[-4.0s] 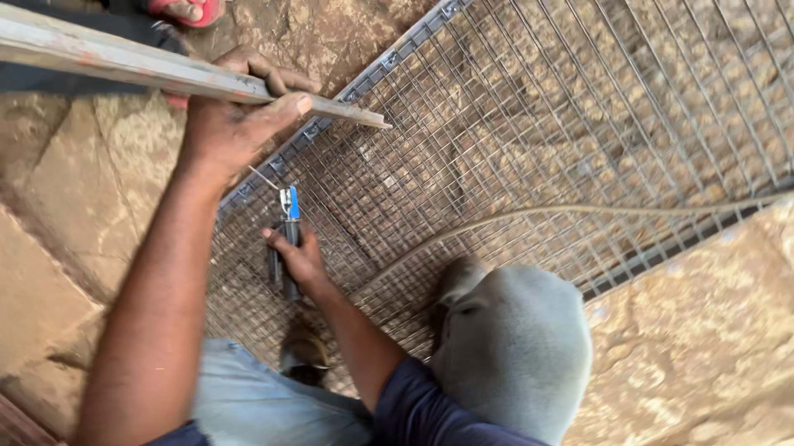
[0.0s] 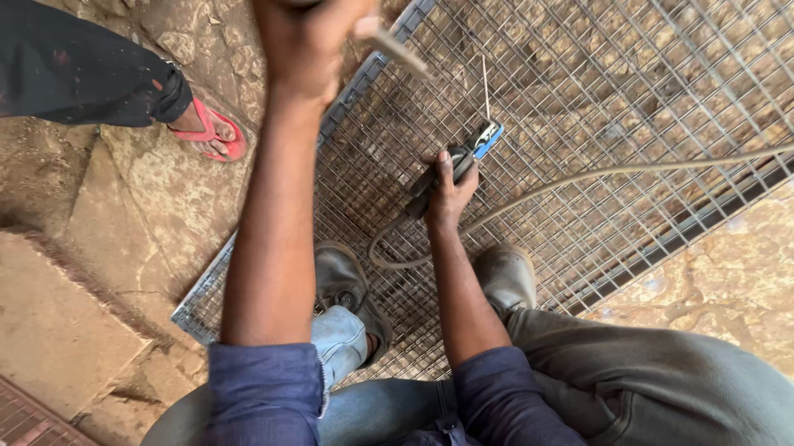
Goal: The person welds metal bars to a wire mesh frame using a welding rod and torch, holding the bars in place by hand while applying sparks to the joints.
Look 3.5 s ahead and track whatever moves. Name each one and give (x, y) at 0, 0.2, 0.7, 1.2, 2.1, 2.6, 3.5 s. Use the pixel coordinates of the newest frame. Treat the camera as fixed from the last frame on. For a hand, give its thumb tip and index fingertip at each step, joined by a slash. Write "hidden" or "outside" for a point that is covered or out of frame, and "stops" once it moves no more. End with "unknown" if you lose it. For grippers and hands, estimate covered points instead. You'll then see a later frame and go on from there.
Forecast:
long grey metal bar: hidden (286, 27) (223, 35) (229, 51) (226, 66) (222, 64) (230, 46)
blue and black welding electrode holder with rod: (457, 165) (447, 162) (415, 157) (412, 157) (411, 152) (421, 154) (440, 170)
right hand: (444, 155)/(451, 154) (429, 153)/(437, 150) (392, 161)/(406, 165) (390, 158)/(405, 161) (390, 154)/(402, 158) (398, 152)/(408, 152) (422, 162)/(430, 163)

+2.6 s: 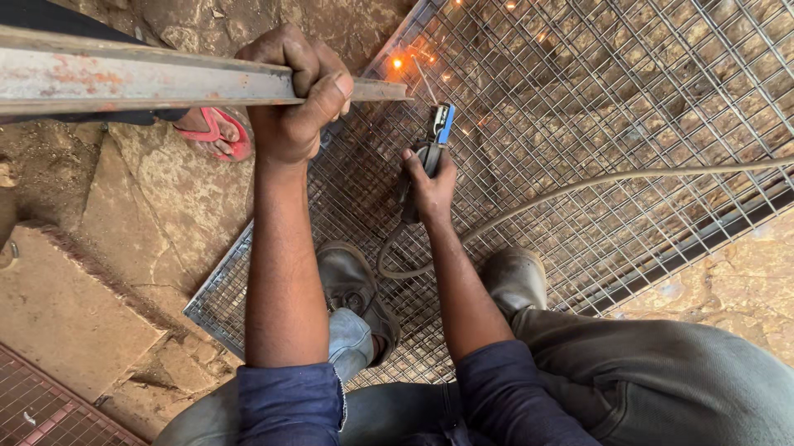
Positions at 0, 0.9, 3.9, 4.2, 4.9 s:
long grey metal bar: (223, 83) (231, 65) outside outside outside
blue and black welding electrode holder with rod: (431, 155) (450, 171) (463, 101) (464, 100) (463, 94)
left hand: (340, 76)/(302, 91) (310, 38)/(296, 67) outside outside outside
right hand: (407, 154)/(418, 152) (431, 164)/(440, 164) (440, 97)/(451, 103) (440, 95)/(451, 105) (440, 90)/(451, 99)

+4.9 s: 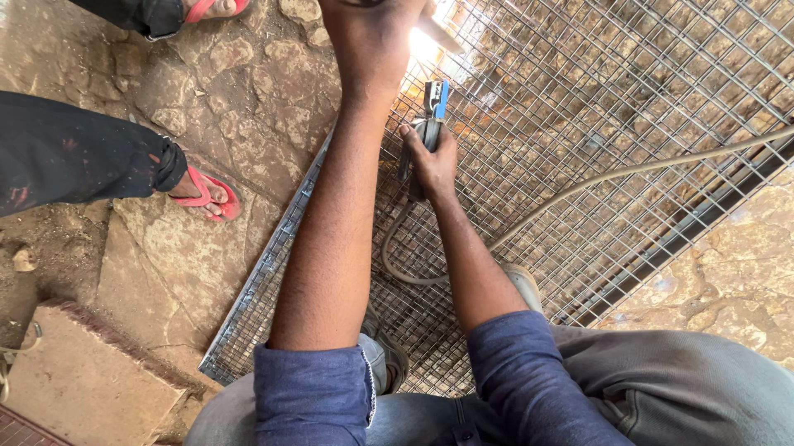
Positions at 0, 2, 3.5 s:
blue and black welding electrode holder with rod: (428, 130) (418, 157) (428, 130)
right hand: (406, 131)/(418, 136) (393, 157)/(403, 161) (408, 126)/(413, 133)

